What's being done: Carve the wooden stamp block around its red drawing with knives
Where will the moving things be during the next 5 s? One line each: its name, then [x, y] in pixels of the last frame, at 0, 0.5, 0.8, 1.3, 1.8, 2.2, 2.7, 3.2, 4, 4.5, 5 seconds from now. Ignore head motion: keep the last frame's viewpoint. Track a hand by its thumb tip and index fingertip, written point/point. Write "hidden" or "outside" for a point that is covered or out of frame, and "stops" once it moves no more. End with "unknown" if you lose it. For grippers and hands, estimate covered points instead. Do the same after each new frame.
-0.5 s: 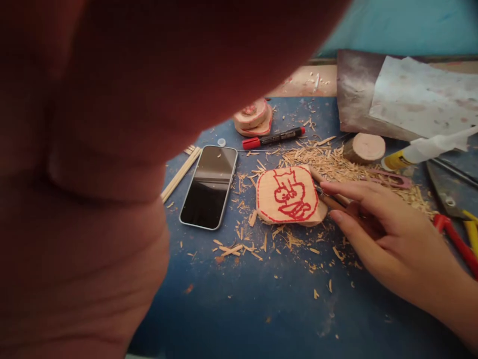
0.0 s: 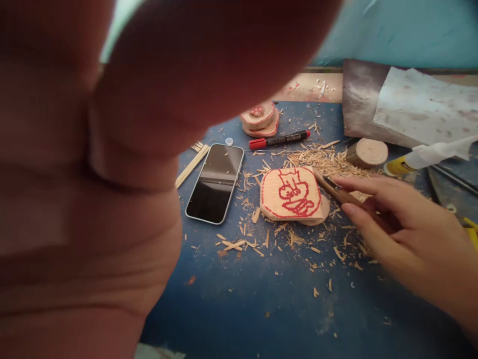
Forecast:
wooden stamp block with red drawing: [291, 194] [291, 194] [284, 197] stops
wooden-handled carving knife: [354, 204] [349, 216] [351, 214] [374, 239] [364, 235] [360, 243] [353, 241] [351, 239] [375, 211] [445, 172] [395, 157]
right hand: [345, 204]/[331, 183] [334, 214]/[319, 193] [337, 212]/[317, 196] [353, 231]/[319, 221] [347, 228]/[316, 220] [332, 232]/[304, 220] [328, 230]/[305, 214] [331, 224]/[307, 209] [346, 206]/[328, 188] [415, 166]/[414, 176] unknown

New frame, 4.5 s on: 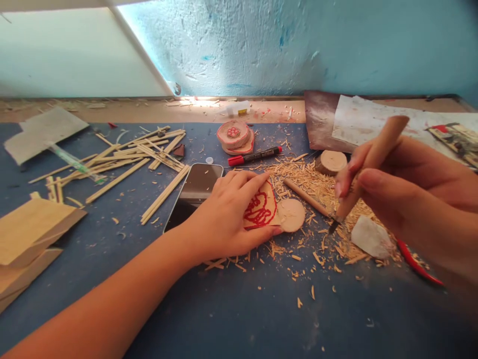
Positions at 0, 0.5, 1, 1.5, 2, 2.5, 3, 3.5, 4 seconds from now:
wooden-handled carving knife: [367, 172] [319, 162] [320, 177] [323, 175] [319, 161] [363, 147] [321, 164] [300, 181] [321, 190]
left hand: [280, 230]/[270, 176] [277, 230]/[274, 188] [280, 230]/[274, 197] [280, 230]/[274, 194] [280, 231]/[275, 187] [281, 231]/[275, 182] [280, 230]/[275, 187] [279, 231]/[276, 173] [286, 238]/[276, 175]
right hand: [348, 169]/[350, 177] [300, 118]/[328, 193] [295, 60]/[333, 201] [289, 133]/[322, 195] [298, 129]/[320, 191] [338, 108]/[365, 176] [300, 129]/[323, 185] [292, 189]/[300, 189] [301, 119]/[301, 138]

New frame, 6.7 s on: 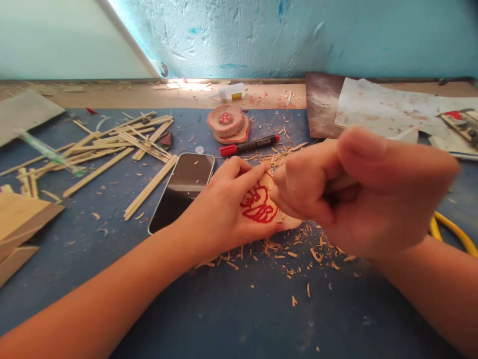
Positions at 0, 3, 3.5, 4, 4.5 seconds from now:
wooden-handled carving knife: [338, 183] [325, 192] [322, 158] [322, 209] [342, 202]
right hand: [282, 110]/[349, 219] [281, 159]/[343, 231] [315, 110]/[320, 190] [308, 134]/[309, 230] unknown

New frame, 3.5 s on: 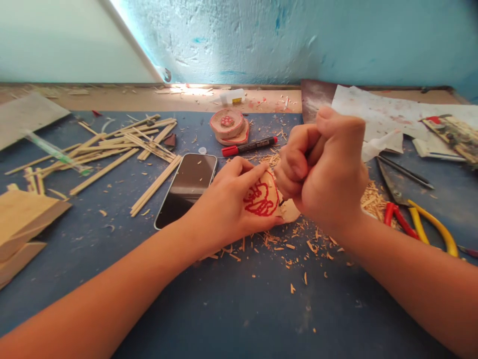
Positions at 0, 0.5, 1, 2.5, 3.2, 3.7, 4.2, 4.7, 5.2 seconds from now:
wooden-handled carving knife: [314, 154] [313, 193] [328, 186] [306, 164] [346, 163] [314, 139] [338, 148] [317, 155] [311, 138]
left hand: [281, 219]/[271, 189] [283, 220]/[275, 179] [281, 219]/[273, 194] unknown
right hand: [307, 114]/[313, 181] [301, 132]/[304, 213] [312, 142]/[333, 218] [288, 128]/[304, 187] [318, 112]/[350, 203] [299, 106]/[318, 160] [317, 111]/[335, 188] [293, 118]/[315, 194] [295, 115]/[316, 151]

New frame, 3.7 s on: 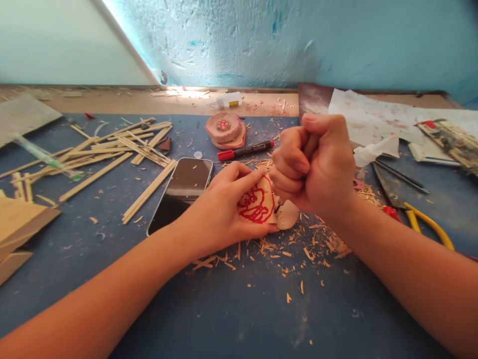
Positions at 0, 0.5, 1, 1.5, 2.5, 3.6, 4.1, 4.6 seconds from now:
wooden-handled carving knife: [309, 148] [333, 160] [313, 167] [307, 146] [299, 166] [386, 164] [407, 164] [326, 195]
left hand: [276, 228]/[272, 188] [276, 228]/[269, 195] [276, 226]/[264, 203] [277, 229]/[276, 173] unknown
right hand: [294, 115]/[314, 168] [312, 121]/[330, 201] [288, 129]/[310, 206] [290, 122]/[312, 158] [280, 127]/[298, 190] unknown

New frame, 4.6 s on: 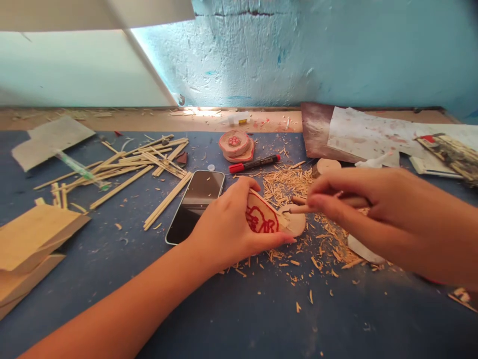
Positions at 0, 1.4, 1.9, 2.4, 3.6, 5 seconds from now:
wooden stamp block with red drawing: [263, 215] [271, 224] [267, 212] [265, 212] [271, 214] [275, 199]
wooden-handled carving knife: [329, 205] [336, 251] [337, 249] [338, 245] [339, 249] [339, 249]
wooden-handled carving knife: hidden [325, 207] [325, 207] [325, 207] [358, 217] hidden
left hand: [295, 240]/[259, 196] [294, 238]/[266, 202] [271, 235]/[263, 176] [270, 237]/[265, 175] [280, 237]/[286, 199] [276, 207]/[284, 200]
right hand: [310, 197]/[309, 215] [328, 262]/[306, 229] [333, 254]/[311, 230] [332, 239]/[307, 216] [343, 217]/[344, 211] unknown

